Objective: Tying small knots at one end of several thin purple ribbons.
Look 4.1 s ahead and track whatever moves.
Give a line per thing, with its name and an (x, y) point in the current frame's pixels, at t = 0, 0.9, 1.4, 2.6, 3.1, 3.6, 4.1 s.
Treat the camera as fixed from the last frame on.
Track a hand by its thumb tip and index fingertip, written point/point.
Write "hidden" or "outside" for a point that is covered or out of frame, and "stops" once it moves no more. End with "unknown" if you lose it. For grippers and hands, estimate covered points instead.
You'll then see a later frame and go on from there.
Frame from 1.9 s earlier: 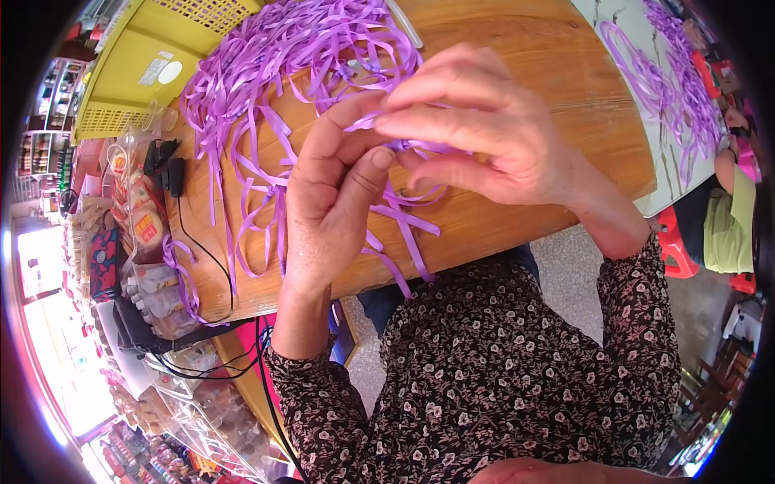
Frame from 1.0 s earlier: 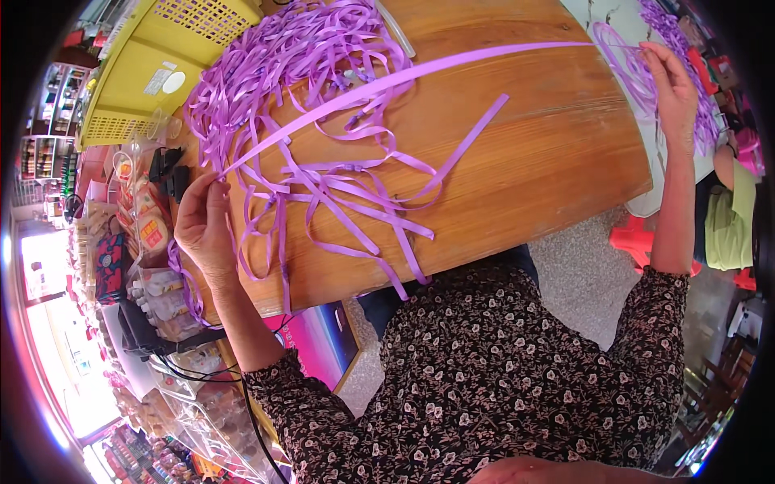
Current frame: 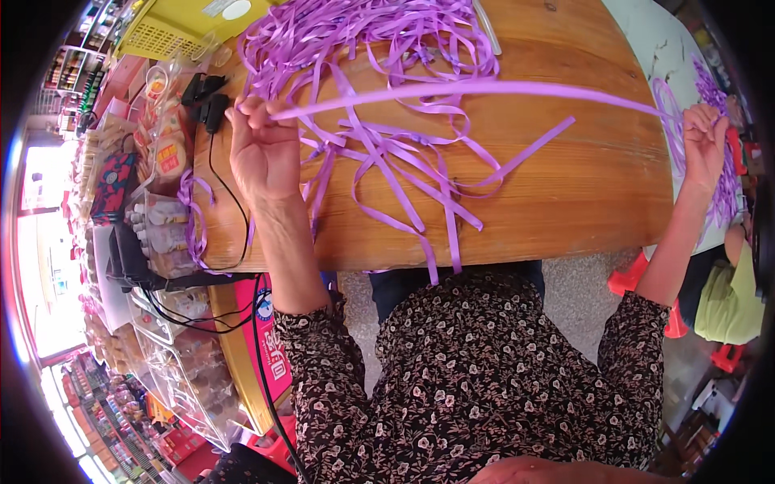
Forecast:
thin purple ribbon: (478, 87) (476, 105) (486, 110) (493, 131) (499, 135) (501, 145) (495, 149)
left hand: (224, 111)/(241, 97) (455, 116)/(470, 89) (463, 121)/(476, 104) (481, 136)/(483, 127) (490, 141)/(490, 127) (496, 151)/(494, 133) (495, 156)/(491, 142)
right hand: (722, 117)/(715, 104) (504, 117)/(496, 90) (512, 120)/(507, 92) (513, 132)/(506, 116) (516, 135)/(512, 121) (517, 145)/(515, 128) (510, 150)/(508, 133)

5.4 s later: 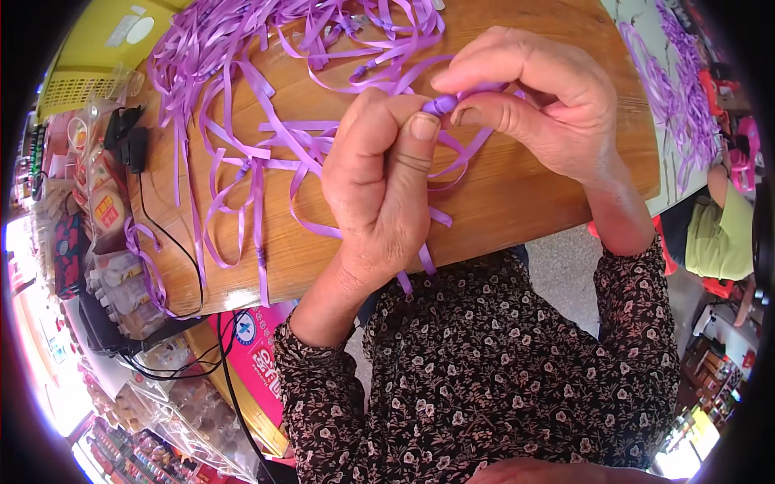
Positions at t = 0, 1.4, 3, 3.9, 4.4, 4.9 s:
thin purple ribbon: (442, 105) (484, 151) (669, 53) hidden hidden hidden
thin purple ribbon: hidden hidden hidden (383, 56) (400, 24) (413, 36)
left hand: (427, 117)/(431, 115) (458, 180)/(465, 140) (419, 120)/(426, 83) (242, 97)/(245, 93) (316, 75)/(301, 63) (335, 74)/(351, 63)
right hand: (461, 117)/(444, 73) (497, 166)/(499, 143) (703, 62)/(706, 56) (406, 61)/(393, 48) (421, 28)/(410, 25) (505, 20)/(484, 13)

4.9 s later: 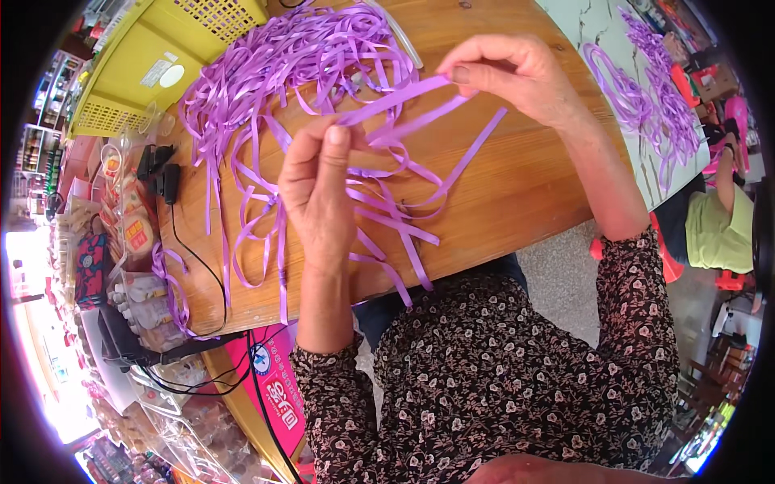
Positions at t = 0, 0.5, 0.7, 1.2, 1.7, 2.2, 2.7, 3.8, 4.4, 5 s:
thin purple ribbon: (394, 99) (414, 116) (441, 89) (443, 99) (442, 104) (446, 116) (436, 99) (439, 116) (442, 123) (435, 111)
left hand: (342, 130)/(353, 122) (382, 111)/(358, 73) (446, 103)/(446, 86) (430, 108)/(428, 105) (429, 111)/(428, 106) (432, 107)/(428, 97) (437, 115)/(436, 102) (437, 118)/(439, 117) (441, 122)/(442, 120) (437, 112)/(435, 111)
right hand: (459, 76)/(443, 73) (451, 110)/(443, 102) (452, 91)/(449, 80) (487, 66)/(477, 56) (466, 106)/(459, 91) (463, 131)/(452, 124) (456, 117)/(439, 100) (462, 125)/(447, 105) (472, 136)/(453, 114) (464, 119)/(462, 104)

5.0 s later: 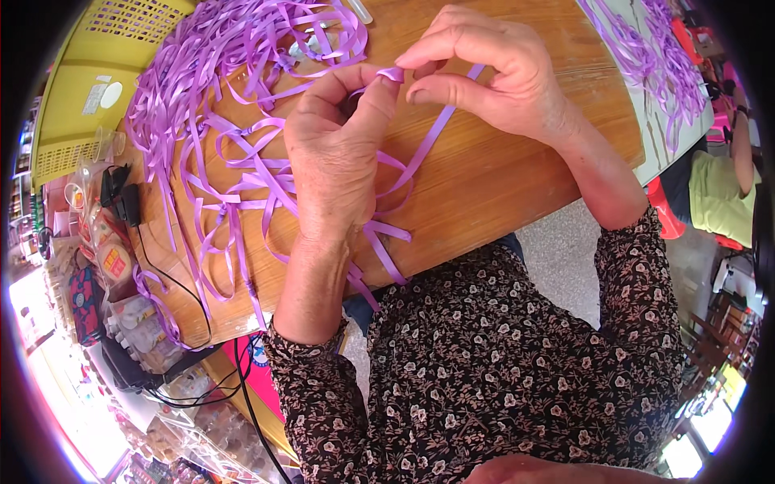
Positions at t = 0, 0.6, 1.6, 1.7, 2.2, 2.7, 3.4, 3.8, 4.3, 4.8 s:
thin purple ribbon: (390, 75) (413, 70) (417, 74) (413, 73) (403, 65) (428, 58) (420, 57) (428, 58) (420, 30) (393, 60)
left hand: (393, 75)/(393, 73) (412, 84)/(405, 69) (406, 83)/(411, 69) (402, 82)/(409, 68) (393, 79)/(400, 69) (391, 76)/(397, 71) (388, 71)/(389, 58) (390, 70)/(380, 61) (405, 77)/(401, 62) (410, 80)/(400, 75)
right hand: (431, 83)/(425, 62) (436, 61)/(424, 67) (437, 55)/(421, 60) (431, 55)/(421, 62) (434, 88)/(416, 44) (469, 18)/outside (464, 55)/(448, 46) (477, 74)/(440, 66) (450, 54)/(411, 20) (433, 84)/(398, 58)

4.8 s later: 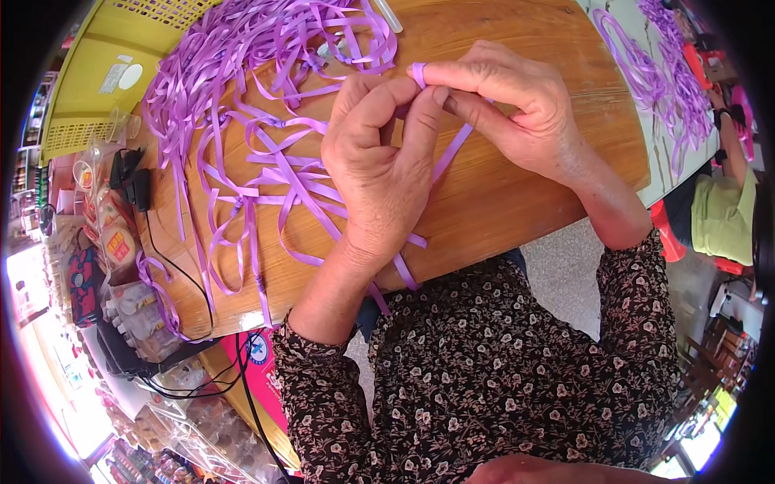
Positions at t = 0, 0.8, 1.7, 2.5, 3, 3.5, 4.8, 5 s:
thin purple ribbon: (418, 75) (432, 106) (444, 89) (436, 95) (453, 87) (457, 86) (458, 90) (441, 92)
left hand: (432, 95)/(423, 89) (434, 103)/(434, 100) (443, 103)/(443, 91) (434, 105)/(434, 91) (443, 109)/(442, 83) (427, 95)/(431, 85) (428, 98)/(430, 91) (420, 98)/(420, 91)
right hand: (453, 100)/(423, 74) (466, 101)/(450, 84) (461, 90)/(458, 80) (472, 90)/(465, 77) (489, 96)/(485, 91) (491, 95)/(487, 86) (465, 105)/(455, 79) (464, 88)/(453, 66)

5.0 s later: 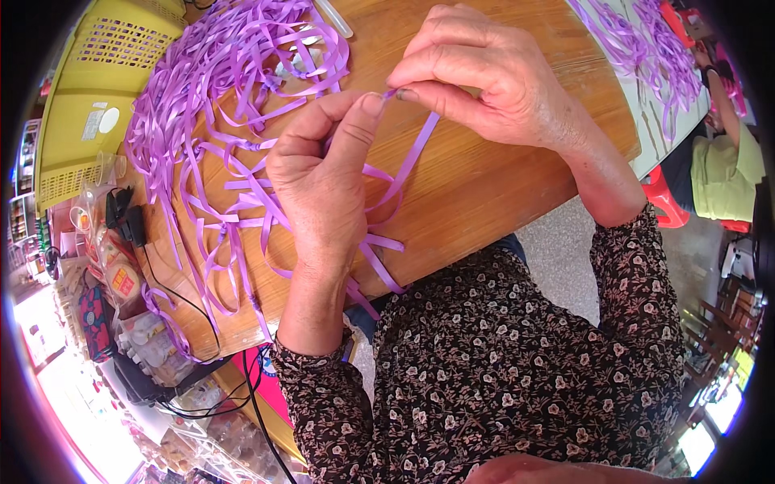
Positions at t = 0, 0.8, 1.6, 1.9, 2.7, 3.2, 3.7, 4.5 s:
thin purple ribbon: (389, 94) (377, 88) (381, 84) (378, 83) (387, 89) (253, 100) (323, 91) (352, 72)
left hand: (368, 104)/(369, 97) (345, 103)/(343, 101) (348, 98)/(347, 97) (346, 101)/(345, 100) (363, 105)/(362, 101) (264, 111)/(264, 109) (298, 101)/(299, 101) (260, 132)/(275, 133)
right hand: (413, 85)/(395, 66) (412, 71)/(410, 61) (413, 94)/(389, 57) (432, 63)/(417, 41) (422, 71)/(400, 33) (461, 26)/(455, 18) (461, 9)/outside (344, 238)/(299, 198)

